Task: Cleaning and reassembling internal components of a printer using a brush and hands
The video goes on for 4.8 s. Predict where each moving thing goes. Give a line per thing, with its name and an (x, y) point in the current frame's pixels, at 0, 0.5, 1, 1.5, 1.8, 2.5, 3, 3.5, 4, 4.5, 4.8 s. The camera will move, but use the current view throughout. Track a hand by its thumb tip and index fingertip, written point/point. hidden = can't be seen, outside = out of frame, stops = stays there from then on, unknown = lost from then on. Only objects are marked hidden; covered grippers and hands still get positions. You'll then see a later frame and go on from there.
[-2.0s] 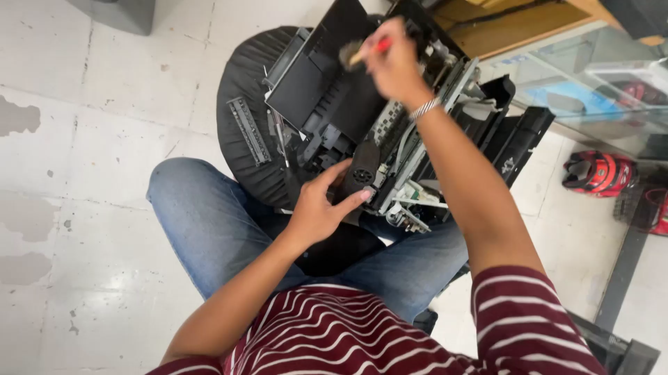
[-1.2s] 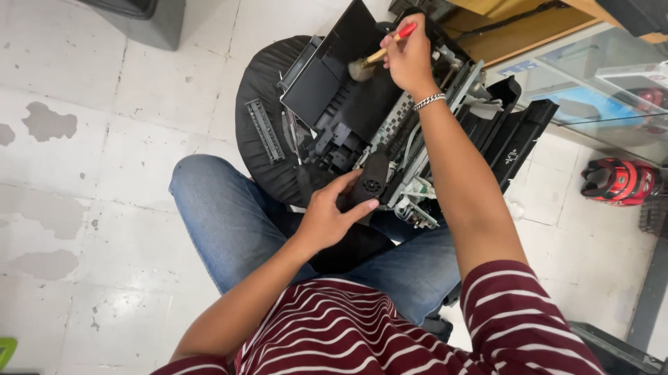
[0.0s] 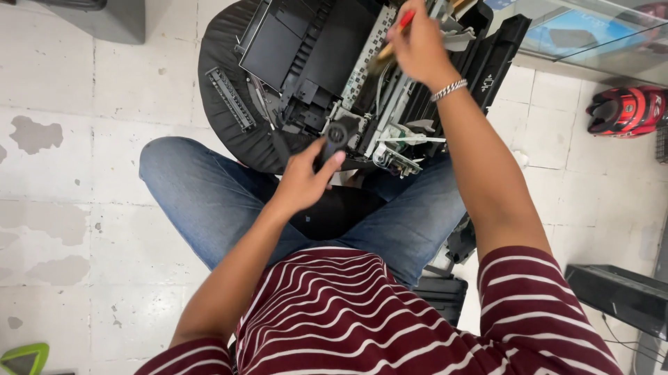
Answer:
paintbrush with red-tipped wooden handle: (388, 47) (393, 33) (388, 41) (384, 28) (397, 7) (369, 58) (382, 26) (313, 82) (344, 39) (402, 10) (395, 25)
black handheld air blower: (333, 144) (359, 83) (358, 76) (353, 81) (362, 89) (338, 77) (305, 79) (277, 98) (281, 122) (330, 96) (360, 75)
left hand: (341, 155)/(337, 140) (356, 82)/(351, 85) (342, 58)/(337, 94) (338, 64)/(332, 98) (354, 72)/(336, 105) (325, 54)/(306, 91) (290, 62)/(270, 102) (257, 82)/(259, 126) (272, 124)/(272, 155) (323, 97)/(320, 122) (355, 71)/(346, 98)
right hand: (395, 31)/(395, 25) (393, 10)/(401, 6) (380, 19)/(387, 21) (380, 7)/(384, 17) outside/(400, 12) (354, 60)/(362, 46) (375, 11)/(391, 5) (302, 85)/(307, 77) (343, 18)/(352, 20) outside (396, 4)/(403, 5)

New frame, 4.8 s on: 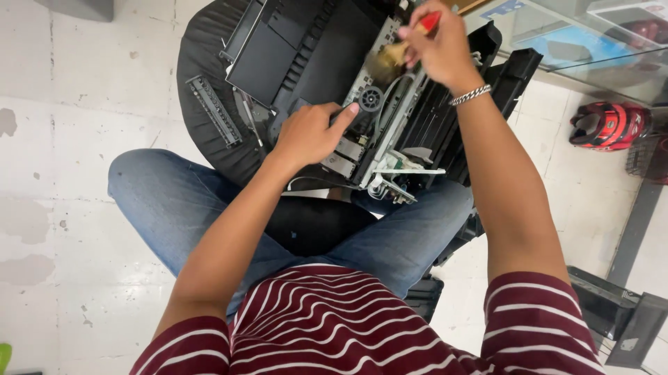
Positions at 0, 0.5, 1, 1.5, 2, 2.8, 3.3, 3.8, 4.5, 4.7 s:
paintbrush with red-tipped wooden handle: (400, 50) outside (430, 5) (429, 13) (436, 4) (424, 19) (432, 26) (377, 88) (321, 51) (304, 67)
black handheld air blower: (359, 107) (371, 63) (368, 55) (364, 57) (354, 52) (349, 40) (338, 53) (281, 122) (274, 123) (321, 92)
left hand: (355, 107)/(342, 126) (368, 64)/(366, 72) (363, 57)/(363, 84) (358, 60)/(362, 85) (350, 57)/(351, 61) (343, 34)/(337, 75) (331, 45)/(319, 98) (272, 126)/(289, 117) (288, 138)/(282, 119) (330, 127)/(308, 92)
right hand: (402, 27)/(410, 30) outside outside outside outside outside outside/(447, 10) (378, 91)/(384, 85) (333, 59)/(335, 54) (350, 96)/(340, 75)

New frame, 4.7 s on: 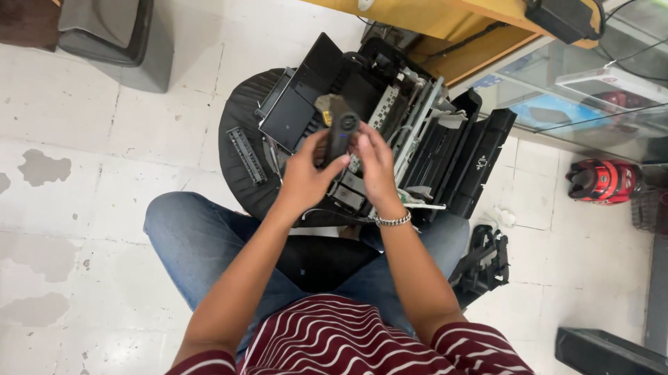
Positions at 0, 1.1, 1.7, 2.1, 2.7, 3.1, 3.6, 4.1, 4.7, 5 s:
black handheld air blower: (339, 132) (377, 74) (378, 72) (374, 75) (382, 64) (392, 60) (416, 70) (411, 65) (440, 67) (435, 72)
left hand: (346, 158)/(328, 132) (285, 91)/(275, 80) stops
right hand: (362, 134)/(354, 121) (367, 75)/(372, 79) (387, 66)/(373, 69) (366, 77)/(367, 79) (370, 69)/(376, 72) (381, 65)/(386, 71) (406, 75)/(406, 82) (407, 64)/(407, 72) (435, 71)/(438, 77) (434, 70)/(435, 80)

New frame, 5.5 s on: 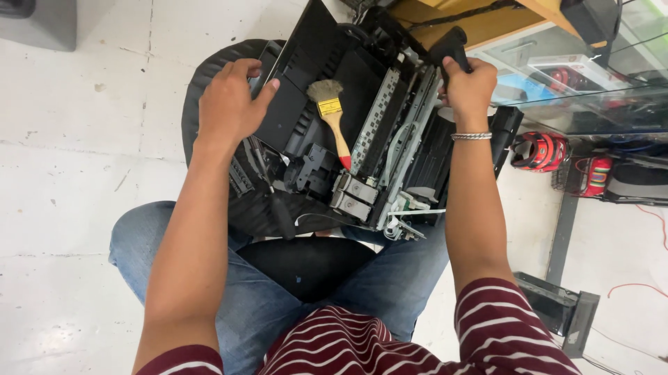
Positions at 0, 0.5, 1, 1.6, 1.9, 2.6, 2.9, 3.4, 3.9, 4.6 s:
paintbrush with red-tipped wooden handle: (332, 116) (332, 116) (332, 116) (332, 116) (332, 116) (329, 116) (378, 83) (405, 47) (397, 59) (414, 34)
black handheld air blower: (452, 55) (437, 42) (434, 32) (437, 54) (412, 85) (309, 107) (314, 94) (315, 93) (314, 89) (355, 76)
left hand: (273, 83)/(258, 66) (272, 82)/(257, 65) (272, 81)/(256, 64) (276, 79)/(264, 62) (333, 114)/(332, 113) (320, 93)/(323, 126) (308, 73)/(322, 120) (310, 76)/(325, 90) (313, 75)/(327, 90) (356, 80)/(356, 62)
right hand: (447, 59)/(450, 69) (431, 46)/(442, 68) (430, 31)/(429, 45) (433, 60)/(435, 67) (403, 96)/(410, 93) (318, 131)/(336, 101) (384, 99)/(382, 95) (423, 56)/(413, 55) (427, 59)/(408, 59) (435, 38)/(428, 25)

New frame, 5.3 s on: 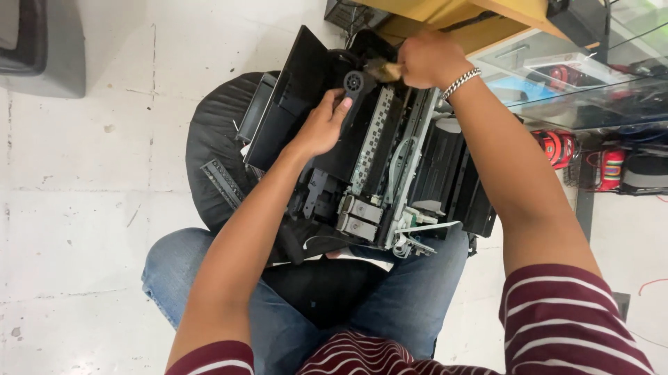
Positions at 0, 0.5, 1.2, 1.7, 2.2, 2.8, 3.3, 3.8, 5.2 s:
paintbrush with red-tipped wooden handle: (389, 71) (400, 34) (407, 96) (415, 90) (417, 86) (380, 141) (380, 141) (380, 141) (400, 72)
black handheld air blower: (352, 96) (350, 94) (363, 94) (366, 101) (379, 118) (317, 96) (330, 105) (338, 107) (359, 96)
left hand: (348, 99)/(345, 93) (347, 101)/(340, 86) (357, 101)/(359, 83) (359, 103)/(368, 95) (372, 133)/(369, 106) (302, 95)/(330, 99) (317, 104)/(337, 107) (324, 105)/(346, 113) (361, 101)/(358, 91)
right hand: (412, 69)/(416, 73) (415, 39)/(413, 31) (423, 94)/(419, 97) (428, 85)/(442, 99) (432, 94)/(440, 101) (365, 84)/(373, 72) (369, 74)/(374, 74) (371, 88)/(367, 86) (409, 75)/(409, 68)

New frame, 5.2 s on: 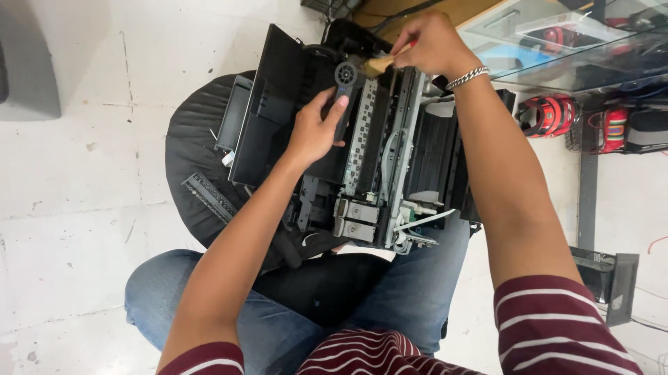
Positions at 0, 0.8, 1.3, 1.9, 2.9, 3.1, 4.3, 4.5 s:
paintbrush with red-tipped wooden handle: (384, 61) (394, 66) (400, 77) (386, 179) (387, 199) (389, 204) (410, 211) (425, 212)
black handheld air blower: (342, 94) (358, 104) (359, 105) (350, 88) (392, 66) (374, 59) (370, 66) (369, 82)
left hand: (345, 100)/(342, 87) (357, 112)/(358, 99) (358, 113)/(357, 100) (348, 88)/(354, 87) (393, 60)/(384, 71) (382, 53)/(367, 54) (371, 63)/(365, 76) (374, 85)/(365, 86)
right hand: (394, 62)/(394, 56) (408, 70)/(411, 75) (408, 60)/(415, 60) (396, 192)/(401, 191) (390, 216)/(399, 213) (388, 220)/(395, 216) (399, 229)/(403, 224) (408, 233)/(403, 226)

